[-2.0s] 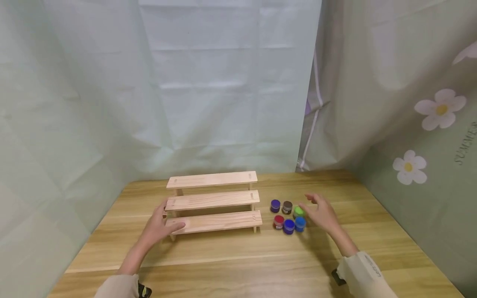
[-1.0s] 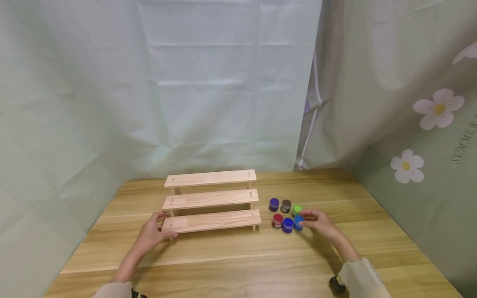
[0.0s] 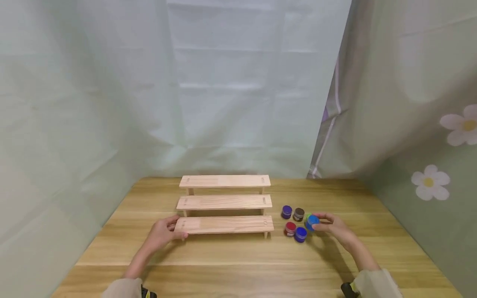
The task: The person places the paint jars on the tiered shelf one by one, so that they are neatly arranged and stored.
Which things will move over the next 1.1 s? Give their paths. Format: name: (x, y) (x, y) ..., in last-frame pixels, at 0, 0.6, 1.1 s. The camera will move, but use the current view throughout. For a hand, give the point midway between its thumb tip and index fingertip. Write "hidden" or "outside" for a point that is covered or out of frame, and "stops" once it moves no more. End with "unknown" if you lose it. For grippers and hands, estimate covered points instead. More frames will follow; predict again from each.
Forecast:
light blue paint jar: (313, 222) (277, 190) (231, 176)
right hand: (304, 222) (269, 188) (223, 175)

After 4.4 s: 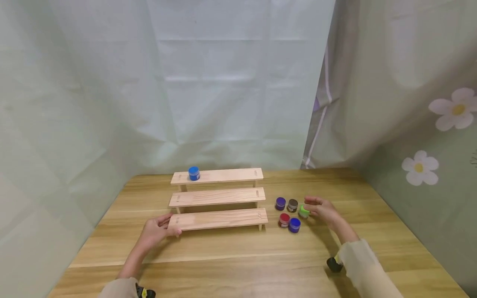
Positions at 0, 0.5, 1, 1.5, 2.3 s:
green paint jar: (303, 211) (304, 212) (305, 211) (303, 191) (233, 168)
right hand: (297, 203) (296, 210) (297, 209) (295, 188) (223, 164)

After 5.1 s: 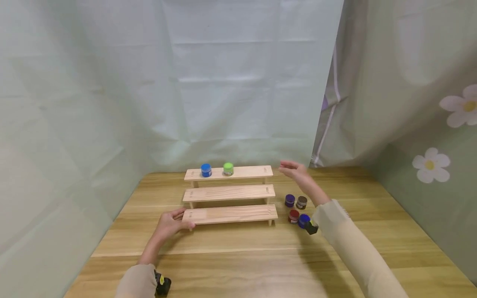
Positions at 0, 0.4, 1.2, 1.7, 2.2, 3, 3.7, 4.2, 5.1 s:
dark brown paint jar: (301, 202) (301, 202) (301, 202) (301, 202) (304, 201) (284, 167) (258, 166) (254, 167) (252, 168)
right hand: (272, 166) (294, 177) (293, 196) (293, 201) (295, 199) (275, 165) (248, 163) (245, 164) (242, 165)

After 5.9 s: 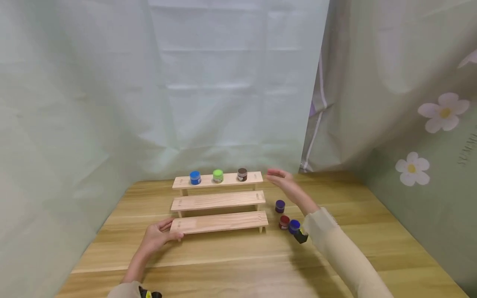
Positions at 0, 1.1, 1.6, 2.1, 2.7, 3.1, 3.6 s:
dark blue paint jar: (294, 226) (294, 226) (294, 227) (294, 227) (294, 214) (276, 201) (229, 195)
right hand: (260, 174) (286, 214) (285, 223) (285, 225) (286, 211) (268, 197) (221, 190)

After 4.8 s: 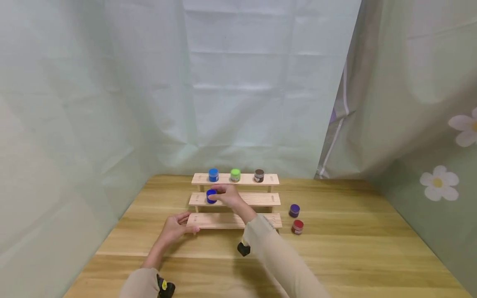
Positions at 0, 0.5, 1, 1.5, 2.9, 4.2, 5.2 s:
red paint jar: (297, 227) (297, 227) (297, 227) (297, 227) (297, 227) (267, 195) (239, 194)
right hand: (201, 193) (208, 192) (245, 195) (279, 201) (287, 222) (256, 191) (228, 190)

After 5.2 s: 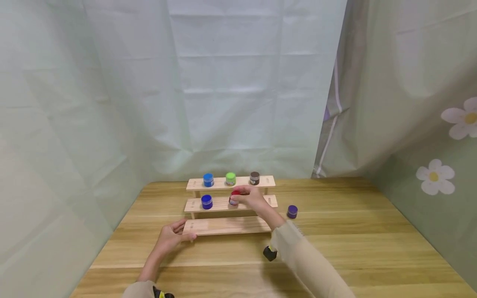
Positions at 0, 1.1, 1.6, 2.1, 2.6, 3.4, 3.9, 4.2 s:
right hand: (224, 194) (222, 196) (240, 196) (271, 190) (288, 197) (283, 208) stops

